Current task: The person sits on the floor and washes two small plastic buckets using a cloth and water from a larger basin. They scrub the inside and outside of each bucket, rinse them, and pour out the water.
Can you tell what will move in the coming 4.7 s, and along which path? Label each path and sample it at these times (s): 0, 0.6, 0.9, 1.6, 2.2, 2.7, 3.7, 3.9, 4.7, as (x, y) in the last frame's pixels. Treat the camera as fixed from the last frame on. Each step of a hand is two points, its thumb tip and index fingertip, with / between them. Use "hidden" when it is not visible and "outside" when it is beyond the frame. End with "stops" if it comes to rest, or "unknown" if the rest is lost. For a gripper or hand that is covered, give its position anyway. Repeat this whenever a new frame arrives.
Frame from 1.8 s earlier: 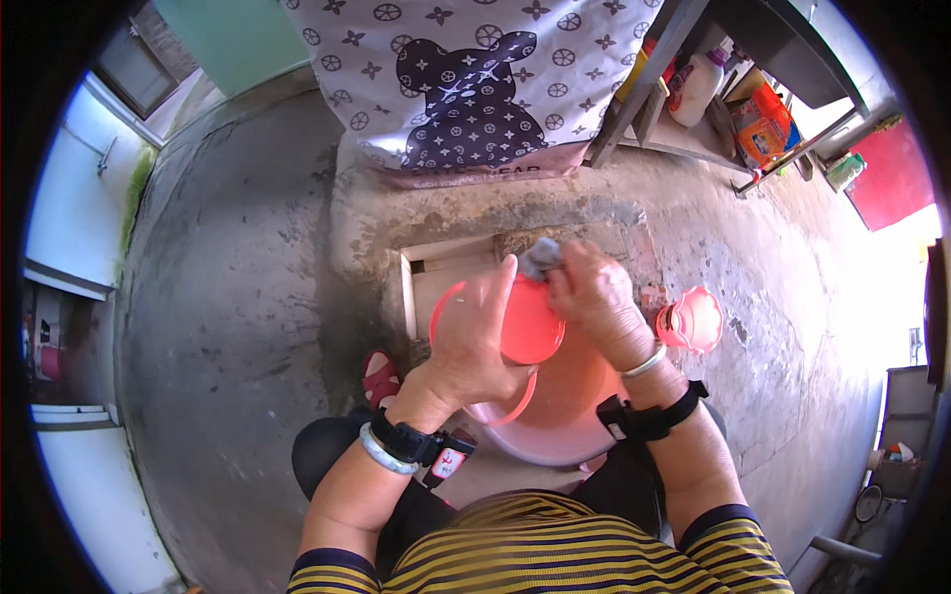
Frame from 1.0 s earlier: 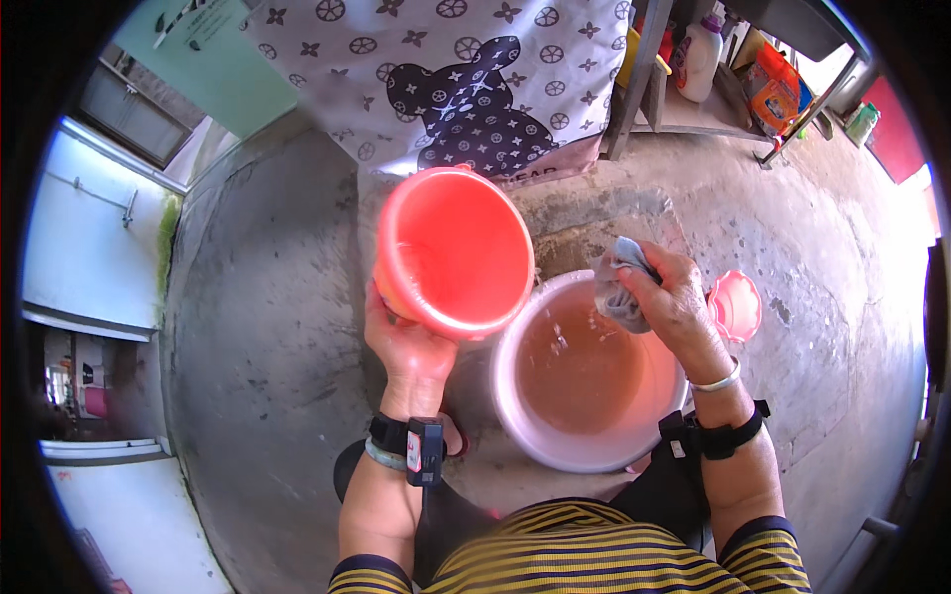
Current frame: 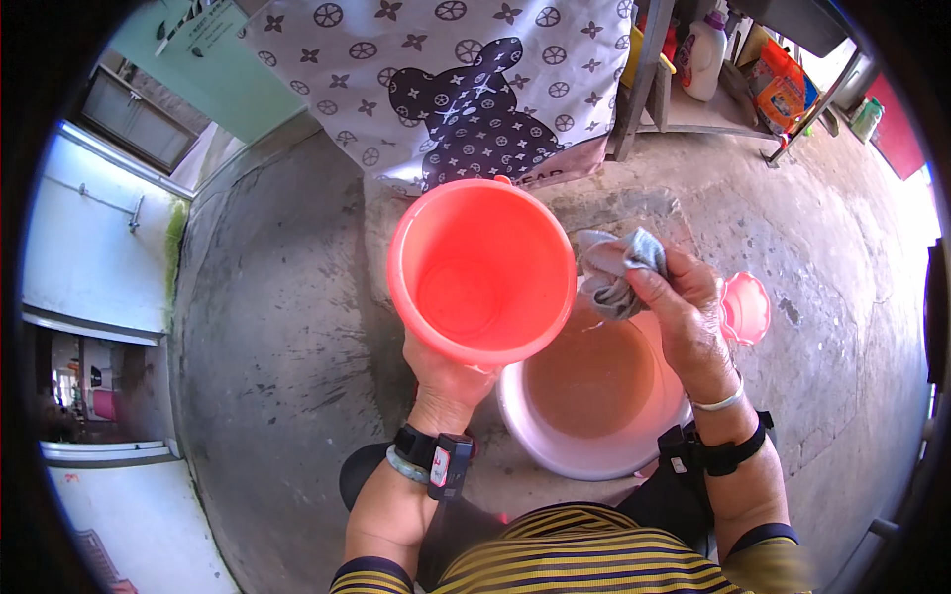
orange-pink plastic bucket with fish pictures: (478, 275) (529, 307) (531, 306) (539, 297) (553, 337) (505, 305) (553, 359) (555, 344) (557, 346)
gray-blue washcloth: (618, 272) (568, 305) (575, 296) (570, 334) (608, 244) (581, 298) hidden hidden hidden
left hand: (408, 290)/(468, 263) (468, 300)/(518, 280) (470, 302)/(524, 279) (456, 303)/(499, 276) (483, 334)/(517, 285) (421, 317)/(460, 265) (489, 333)/(526, 301) (489, 324)/(529, 300) (481, 333)/(522, 299)
right hand: (629, 273)/(614, 249) (576, 344)/(570, 303) (580, 324)/(578, 287) (575, 373)/(565, 338) (606, 259)/(621, 262) (585, 302)/(594, 301) (530, 396)/(510, 359) (527, 390)/(510, 354) (517, 403)/(505, 382)

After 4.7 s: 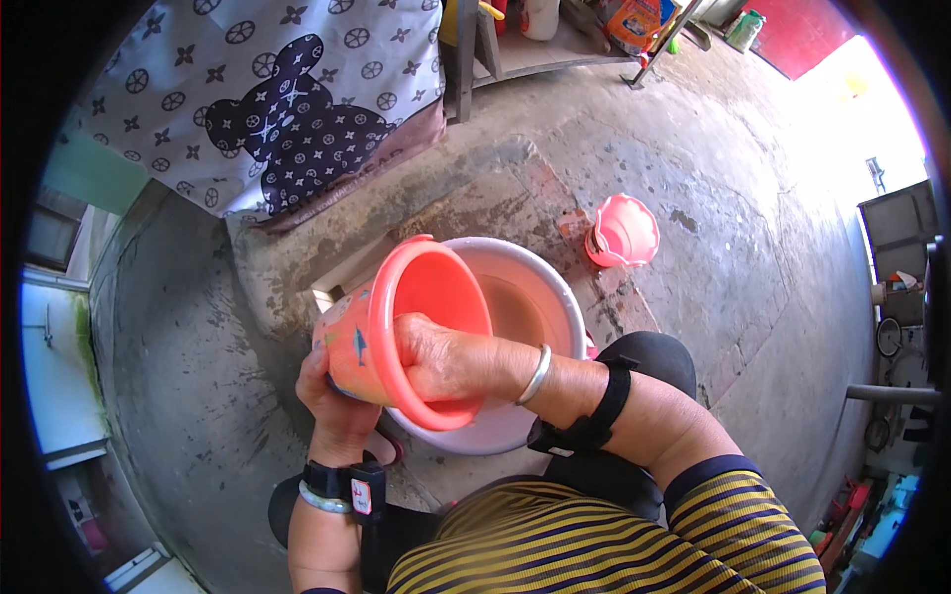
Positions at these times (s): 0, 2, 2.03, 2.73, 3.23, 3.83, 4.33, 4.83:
orange-pink plastic bucket with fish pictures: (398, 334) (408, 342) (408, 345) (414, 358) (390, 329) (406, 345) (407, 334) (409, 330)
left hand: (312, 347)/(352, 298) (338, 345)/(364, 298) (340, 347)/(364, 298) (345, 360)/(359, 287) (319, 358)/(336, 281) (339, 350)/(357, 289) (329, 341)/(367, 292) (335, 342)/(368, 295)
right hand: (373, 405)/(357, 388) (374, 370)/(352, 340) (375, 369)/(353, 339) (374, 363)/(352, 338) (369, 341)/(349, 323) (375, 378)/(356, 360) (373, 377)/(357, 359) (376, 369)/(361, 353)

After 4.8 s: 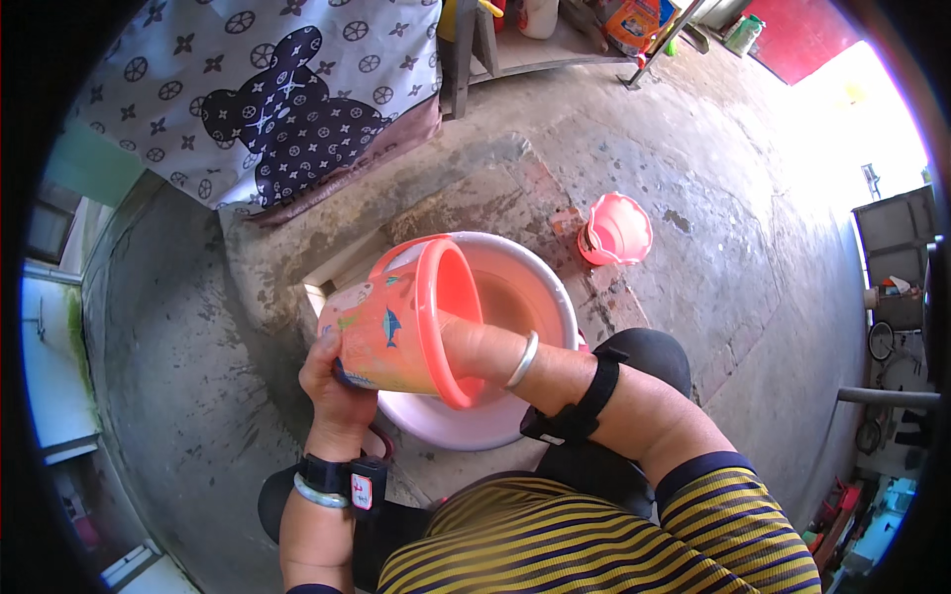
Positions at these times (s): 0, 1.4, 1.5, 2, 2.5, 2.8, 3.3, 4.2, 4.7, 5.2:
orange-pink plastic bucket with fish pictures: (401, 322) (395, 319) (399, 317) (401, 316) (403, 328) (402, 335) (400, 325) (386, 335) (279, 302) (294, 298)
gray-blue washcloth: hidden hidden hidden hidden hidden hidden hidden hidden (449, 322) (487, 338)
left hand: (327, 333)/(360, 287) (308, 319)/(351, 282) (313, 319)/(358, 285) (313, 319)/(358, 284) (325, 325)/(363, 285) (321, 327)/(363, 288) (320, 329)/(357, 288) (311, 334)/(339, 282) (245, 326)/(223, 282) (215, 381)/(241, 332)
right hand: (367, 361)/(352, 345) (369, 368)/(356, 356) (368, 364)/(355, 352) (370, 367)/(358, 357) (371, 370)/(359, 361) (374, 373)/(363, 365) (374, 377)/(365, 370) (383, 369)/(369, 363) (449, 328)/(453, 326) (469, 331)/(475, 327)

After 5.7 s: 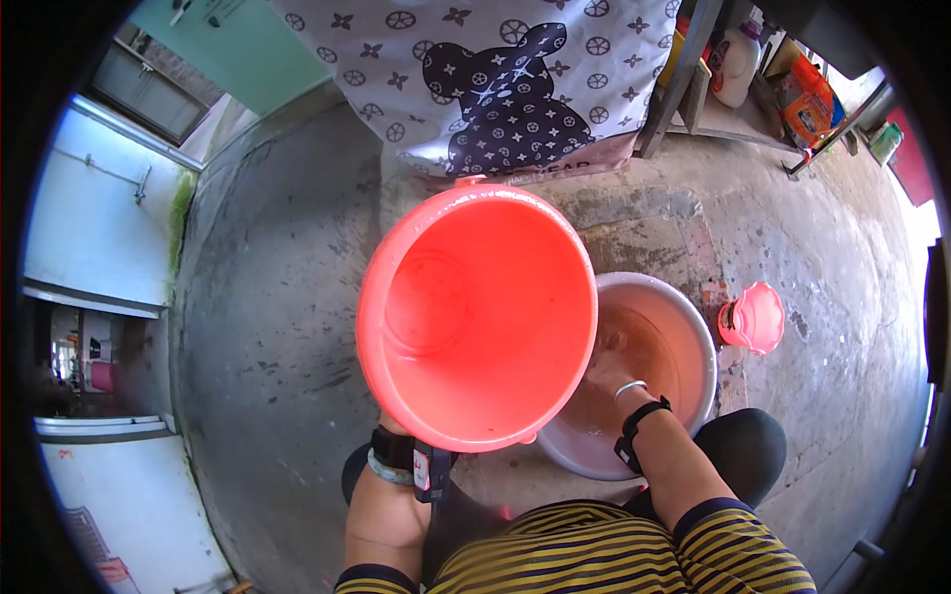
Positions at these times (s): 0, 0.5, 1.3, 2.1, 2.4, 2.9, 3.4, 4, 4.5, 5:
orange-pink plastic bucket with fish pictures: (473, 315) (513, 277) (586, 344) (601, 338) (611, 343) (608, 349) (602, 366) (603, 347) (605, 366) (615, 361)
left hand: (388, 344)/(433, 308) (406, 288)/(451, 235) (533, 320)/(559, 291) (532, 314)/(566, 289) (536, 311)/(581, 295) (538, 314)/(581, 297) (539, 321)/(580, 307) (538, 318)/(575, 304) (543, 322)/(583, 311) (550, 321)/(587, 309)
right hand: (590, 367)/(591, 360) (616, 335)/(597, 315) (551, 361)/(528, 339) (563, 359)/(550, 332) (562, 364)/(549, 336) (562, 377)/(549, 346) (562, 389)/(550, 355) (572, 391)/(562, 345) (562, 387)/(552, 348) (557, 378)/(548, 353)

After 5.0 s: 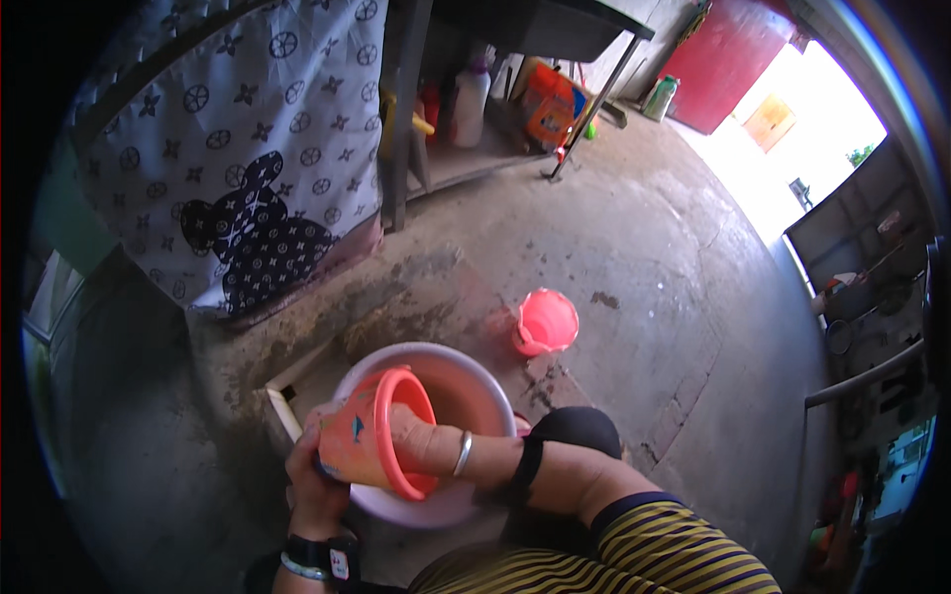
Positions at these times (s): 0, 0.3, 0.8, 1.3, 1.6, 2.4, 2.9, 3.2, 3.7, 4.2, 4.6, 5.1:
orange-pink plastic bucket with fish pictures: (377, 432) (371, 423) (370, 436) (368, 436) (363, 437) (373, 444) (378, 432) (377, 432) (368, 439) (385, 436) (424, 438) (430, 446)
gray-blue washcloth: hidden hidden hidden hidden hidden hidden hidden hidden hidden (434, 373) (426, 359) (425, 350)
left hand: (306, 423)/(337, 401) (305, 421)/(332, 396) (305, 431)/(332, 400) (310, 424)/(332, 399) (291, 423)/(321, 394) (305, 433)/(333, 398) (319, 431)/(337, 403) (316, 428)/(339, 399) (312, 433)/(321, 397) (358, 434)/(332, 396) (403, 420)/(388, 413) (397, 421)/(402, 426)
right hand: (353, 464)/(335, 447) (353, 451)/(333, 437) (341, 463)/(327, 453) (349, 461)/(338, 450) (366, 484)/(337, 463) (364, 473)/(337, 446) (359, 428)/(332, 434) (364, 415)/(338, 426) (359, 450)/(343, 448) (432, 384)/(439, 378) (425, 357)/(432, 351) (430, 352)/(438, 340)

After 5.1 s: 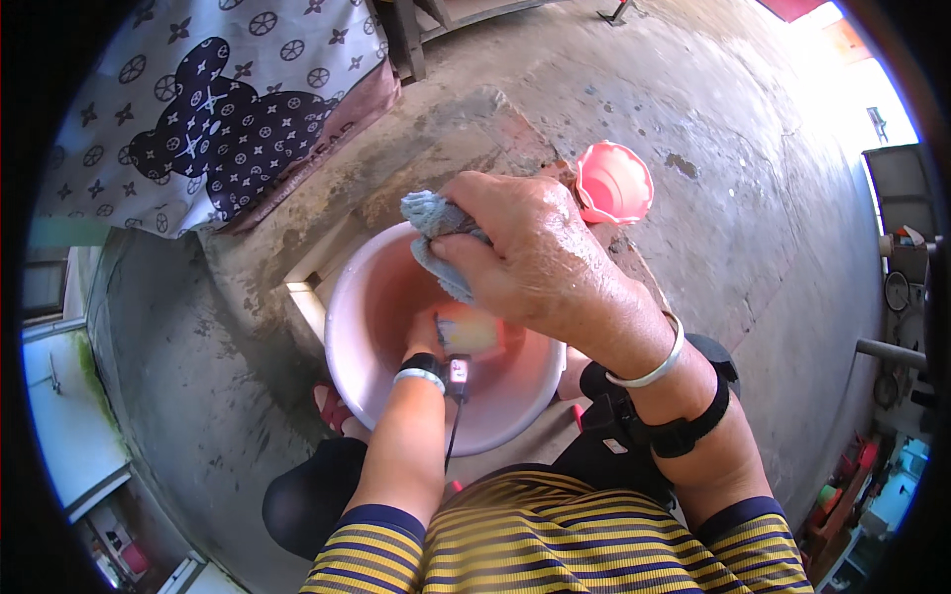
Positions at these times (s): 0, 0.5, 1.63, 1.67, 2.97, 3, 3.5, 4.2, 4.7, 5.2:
orange-pink plastic bucket with fish pictures: (475, 330) (456, 309) (252, 328) (243, 323) (253, 343) (258, 341) (314, 336) (276, 324) (301, 330) (305, 324)
gray-blue washcloth: (440, 238) (443, 224) (476, 298) (475, 297) (322, 372) (313, 373) (365, 260) (392, 334) hidden hidden
left hand: (438, 301)/(445, 305) (400, 292)/(423, 287) (201, 369)/(209, 326) (187, 371)/(201, 326) (187, 377)/(206, 319) (192, 375)/(211, 316) (227, 346)/(259, 291) (195, 360)/(216, 300) (214, 365)/(242, 298) (215, 365)/(246, 298)
right hand: (448, 242)/(461, 222) (439, 221)/(451, 202) (463, 288)/(467, 277) (465, 286)/(469, 274) (323, 360)/(298, 361) (317, 370)/(296, 367) (376, 343)/(342, 321) (372, 328)/(362, 320) (355, 290)/(344, 290) (359, 291)/(347, 288)

